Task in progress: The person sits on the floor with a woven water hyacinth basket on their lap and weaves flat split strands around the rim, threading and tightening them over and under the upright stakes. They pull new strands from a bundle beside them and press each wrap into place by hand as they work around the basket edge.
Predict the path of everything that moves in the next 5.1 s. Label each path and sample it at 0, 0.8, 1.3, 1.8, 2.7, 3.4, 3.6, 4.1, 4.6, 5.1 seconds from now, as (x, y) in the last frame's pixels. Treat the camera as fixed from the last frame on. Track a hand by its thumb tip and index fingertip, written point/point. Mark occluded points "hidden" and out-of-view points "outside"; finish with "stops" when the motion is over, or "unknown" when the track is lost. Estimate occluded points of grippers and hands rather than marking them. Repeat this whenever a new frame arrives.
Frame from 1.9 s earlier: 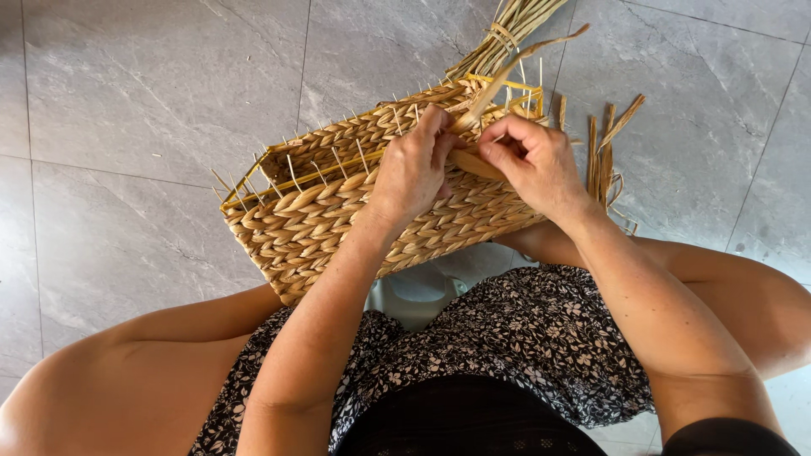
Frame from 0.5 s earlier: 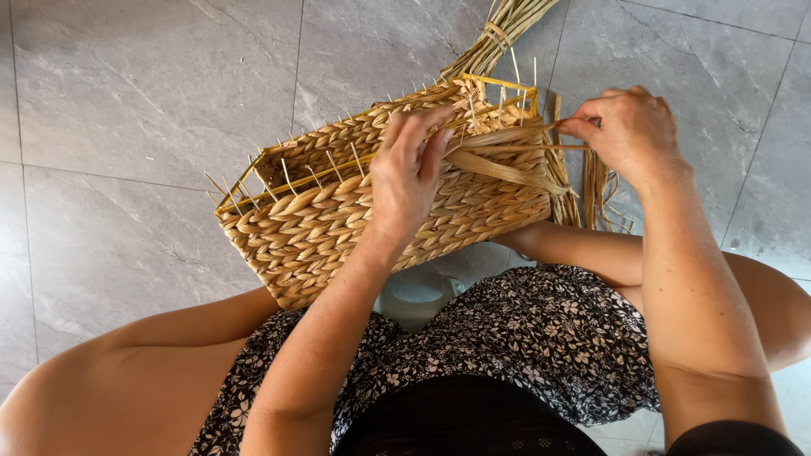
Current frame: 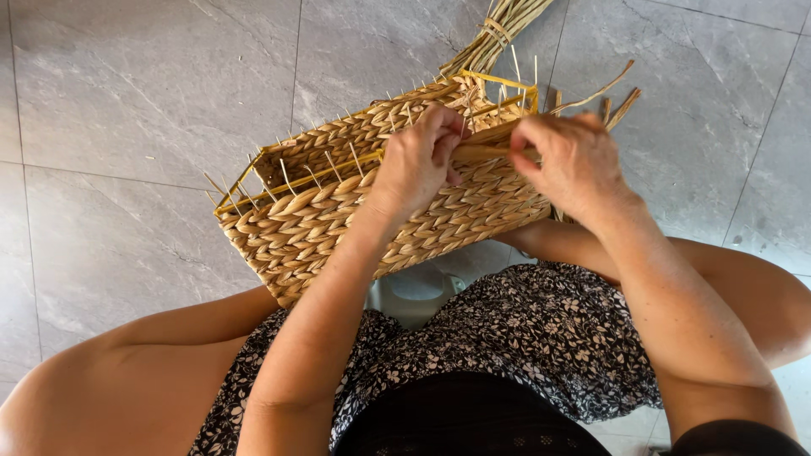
flat water hyacinth strand: (532, 119) (514, 67) (530, 68) (523, 121) (529, 122) (499, 49) (548, 63) (557, 59) (565, 124) (540, 123)
left hand: (457, 134)/(458, 127) (464, 132)/(456, 130) (466, 145)/(465, 137) (469, 130)/(479, 122) (475, 136)/(465, 110) (484, 125)/(470, 126) (482, 133)/(475, 121) (488, 131)/(485, 121) (502, 122)/(509, 115) (490, 137)/(482, 105)
right hand: (509, 157)/(521, 150) (514, 144)/(517, 124) (492, 130)/(481, 114) (515, 146)/(517, 115) (524, 160)/(542, 130) (504, 139)/(511, 135) (502, 131)/(499, 108) (517, 140)/(520, 109) (534, 128)/(549, 122) (540, 145)/(556, 135)

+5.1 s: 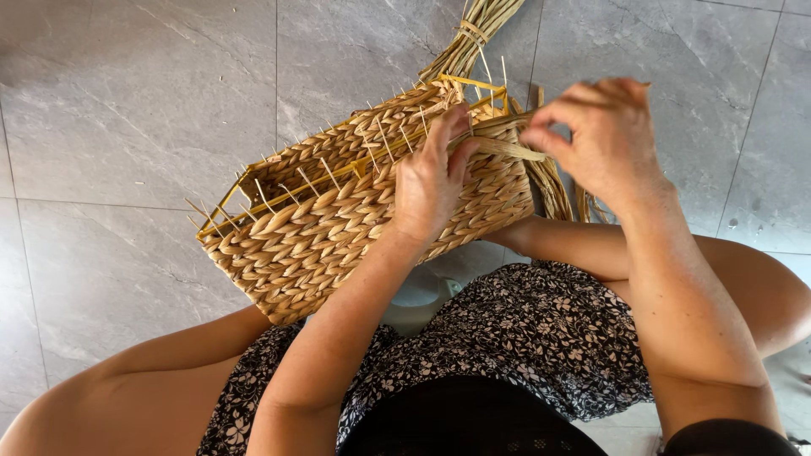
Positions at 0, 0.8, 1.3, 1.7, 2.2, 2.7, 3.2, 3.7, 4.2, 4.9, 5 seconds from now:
flat water hyacinth strand: (522, 122) (570, 58) (551, 61) (534, 110) (524, 115) (560, 106) (496, 51) (498, 64) (505, 102) (498, 98) (503, 91)
left hand: (472, 141)/(460, 110) (483, 121)/(473, 120) (478, 120)/(476, 118) (490, 119)/(492, 118) (478, 128)/(469, 102) (504, 128)/(498, 113) (499, 132)/(486, 133) (499, 122)/(484, 114) (498, 119)/(484, 110) (483, 124)/(473, 63) (485, 122)/(465, 46)
right hand: (524, 144)/(539, 133) (510, 121)/(518, 121) (497, 128)/(497, 118) (530, 114)/(543, 105) (533, 121)/(550, 104) (521, 119)/(532, 113) (502, 116)/(508, 108) (502, 100)/(505, 89) (492, 94)/(498, 81) (501, 90)/(493, 85) (503, 78)/(495, 77)

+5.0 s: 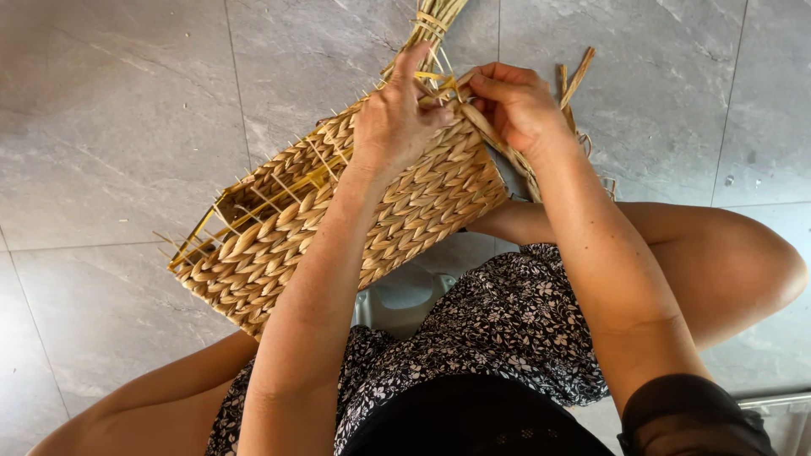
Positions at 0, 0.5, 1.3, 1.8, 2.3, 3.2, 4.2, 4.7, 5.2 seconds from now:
flat water hyacinth strand: (466, 81) (466, 70) (488, 81) (485, 78) (482, 72) (468, 79) (461, 81) hidden hidden
long flat water hyacinth strand: hidden hidden (516, 126) (537, 115) (535, 113) (530, 108) (501, 88) (501, 97) (501, 101)
left hand: (453, 114)/(421, 40) (440, 117)/(406, 40) (426, 131)/(409, 70) (427, 127)/(409, 60) (439, 108)/(421, 64) (432, 108)/(429, 80) (439, 105)/(432, 62) (434, 109)/(433, 47) (445, 92)/(440, 42)
right hand: (464, 68)/(456, 67) (465, 68)/(461, 71) (495, 109)/(498, 107) (507, 73)/(515, 66) unknown

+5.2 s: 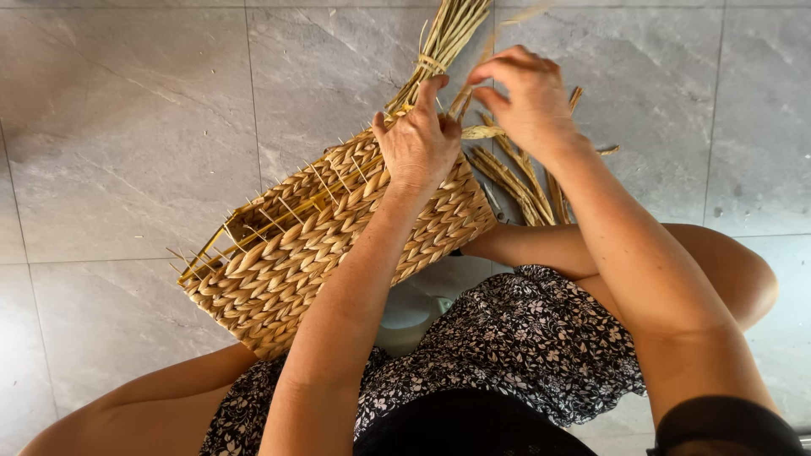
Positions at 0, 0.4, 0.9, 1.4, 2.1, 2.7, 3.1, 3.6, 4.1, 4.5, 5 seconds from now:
woven water hyacinth basket: (338, 231) (337, 252) (399, 239) (397, 253) (354, 293) (344, 298) (350, 291) stops
long flat water hyacinth strand: (494, 132) (446, 166) (419, 300) (408, 353) (371, 348) (372, 353) (371, 348) (402, 268) (393, 227) (401, 249) (416, 269)
left hand: (443, 124)/(438, 79) (379, 171)/(361, 118) (289, 299)/(273, 270) (296, 331)/(278, 327) (284, 323)/(275, 314) (294, 321)/(297, 309) (285, 312)/(288, 307) (321, 336)/(313, 310) (311, 316)/(297, 315) (312, 311)/(300, 303) (330, 324)/(324, 301)
right hand: (471, 99)/(472, 90) (523, 186)/(515, 168) (523, 248)/(524, 212) (538, 274)/(545, 254) (337, 298)/(316, 274) (380, 288)/(380, 261) (380, 345)/(374, 296) (365, 299)/(356, 281) (363, 288)/(327, 254) (367, 316)/(361, 307) (375, 296)/(362, 285)

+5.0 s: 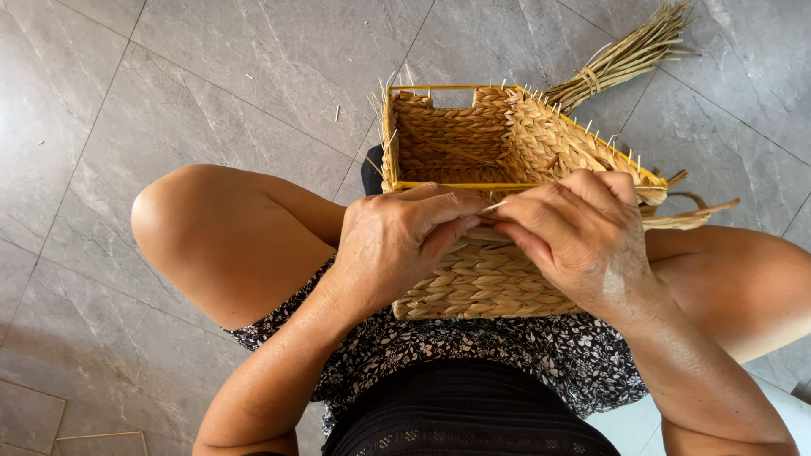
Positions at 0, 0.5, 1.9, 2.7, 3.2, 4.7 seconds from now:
long flat water hyacinth strand: (583, 215) (570, 227) (541, 248) (499, 171) (511, 151) (502, 172)
left hand: (473, 224)/(477, 202) (448, 216)/(438, 191) (466, 241)/(471, 219) (461, 239)/(455, 218) (456, 223)/(445, 216) (479, 167)/(481, 139)
right hand: (499, 228)/(507, 209) (507, 240)/(518, 217) (497, 221)/(486, 202) (505, 129)/(505, 135) (536, 86)/(541, 87) (542, 192)/(532, 169)

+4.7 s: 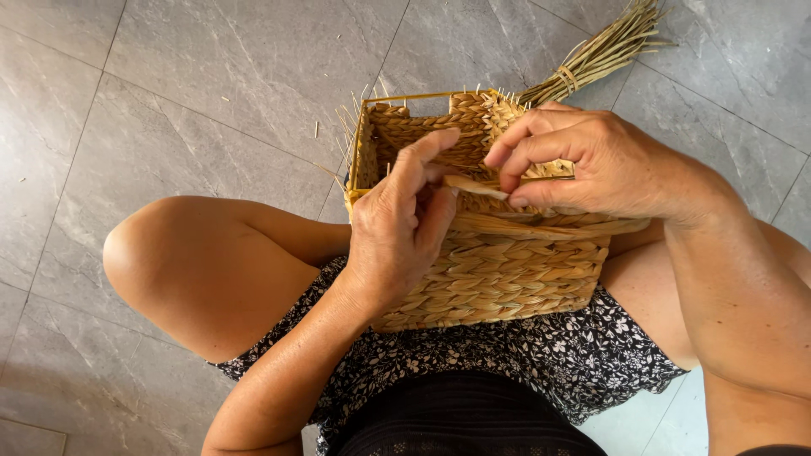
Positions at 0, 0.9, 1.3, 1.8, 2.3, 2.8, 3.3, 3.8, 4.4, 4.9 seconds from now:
long flat water hyacinth strand: (475, 187) (475, 62) (529, 77) (464, 62) (539, 78) (443, 68) (419, 74) (438, 65) (471, 58) (489, 60)
left hand: (450, 186)/(449, 159) (460, 177)/(448, 176) (465, 194)/(456, 181) (456, 188)/(456, 176) (470, 197)/(459, 176) (453, 184)/(448, 173) (448, 167)/(442, 166) (424, 174)/(435, 149) (451, 155)/(452, 166) (432, 150)/(446, 149)
right hand: (517, 204)/(507, 181) (488, 199)/(498, 196) (494, 215)/(510, 198) (498, 213)/(498, 178) (484, 193)/(487, 175) (487, 214)/(505, 195) (487, 210)/(498, 190) (453, 184)/(461, 180) (472, 193)/(438, 167) (478, 195)/(441, 166)

